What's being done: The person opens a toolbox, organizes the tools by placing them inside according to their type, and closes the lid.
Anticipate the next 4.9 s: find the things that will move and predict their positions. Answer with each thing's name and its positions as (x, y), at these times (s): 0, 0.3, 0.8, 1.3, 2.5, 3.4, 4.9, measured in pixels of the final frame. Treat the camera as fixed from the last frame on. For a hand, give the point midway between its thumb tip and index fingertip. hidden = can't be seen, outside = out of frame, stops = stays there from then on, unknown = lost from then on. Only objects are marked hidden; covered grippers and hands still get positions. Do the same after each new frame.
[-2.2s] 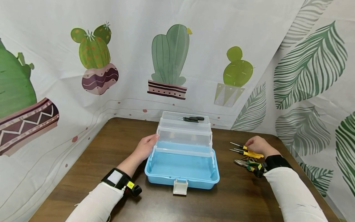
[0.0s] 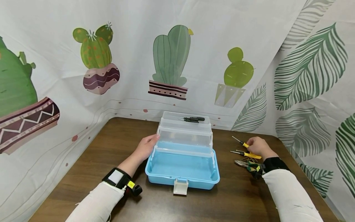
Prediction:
yellow-handled screwdriver: (245, 144) (246, 144) (247, 143) (246, 138) (220, 108) (192, 117) (188, 124)
right hand: (246, 147) (246, 147) (247, 146) (245, 140) (220, 111) (193, 120) (191, 125)

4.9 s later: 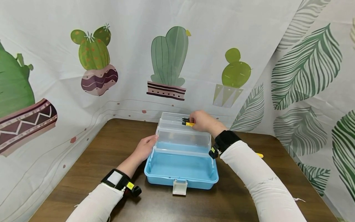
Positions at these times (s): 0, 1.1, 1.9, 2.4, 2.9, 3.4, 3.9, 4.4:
right hand: (190, 125) (192, 127) (192, 126) (191, 126) (191, 126) (190, 127) (193, 127) (221, 130)

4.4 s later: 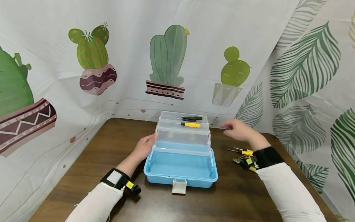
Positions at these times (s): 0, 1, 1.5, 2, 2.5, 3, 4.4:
right hand: (220, 129) (247, 149) (247, 149) (248, 149) (248, 151) (249, 151) (251, 151)

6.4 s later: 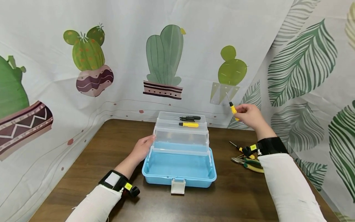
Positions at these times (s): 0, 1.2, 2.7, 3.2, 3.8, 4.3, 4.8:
yellow-handled screwdriver: (232, 107) (186, 119) (184, 126) stops
right hand: (231, 113) (189, 121) (189, 127) stops

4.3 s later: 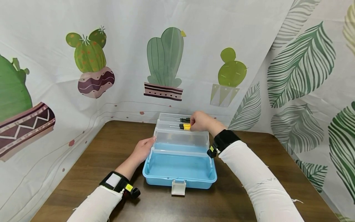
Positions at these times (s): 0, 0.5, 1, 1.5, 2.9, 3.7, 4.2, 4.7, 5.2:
yellow-handled screwdriver: hidden hidden hidden (241, 150) (241, 150) (241, 151) (242, 151) (242, 149) (242, 135)
right hand: (190, 129) (188, 129) (187, 127) (206, 127) (241, 150) (242, 153) (244, 154) (245, 153) (243, 139)

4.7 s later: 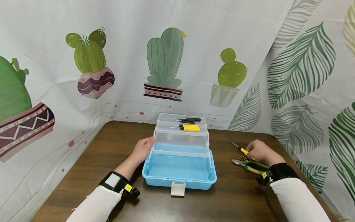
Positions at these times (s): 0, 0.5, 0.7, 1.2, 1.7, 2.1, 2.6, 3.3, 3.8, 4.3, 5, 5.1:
yellow-handled screwdriver: (242, 150) (242, 135) (240, 127) (223, 114) (199, 115) (188, 122) (185, 127) stops
right hand: (245, 154) (244, 139) (241, 131) (227, 118) (203, 117) (193, 124) (189, 128) (188, 129) (188, 130) (189, 131) (194, 132) (198, 134)

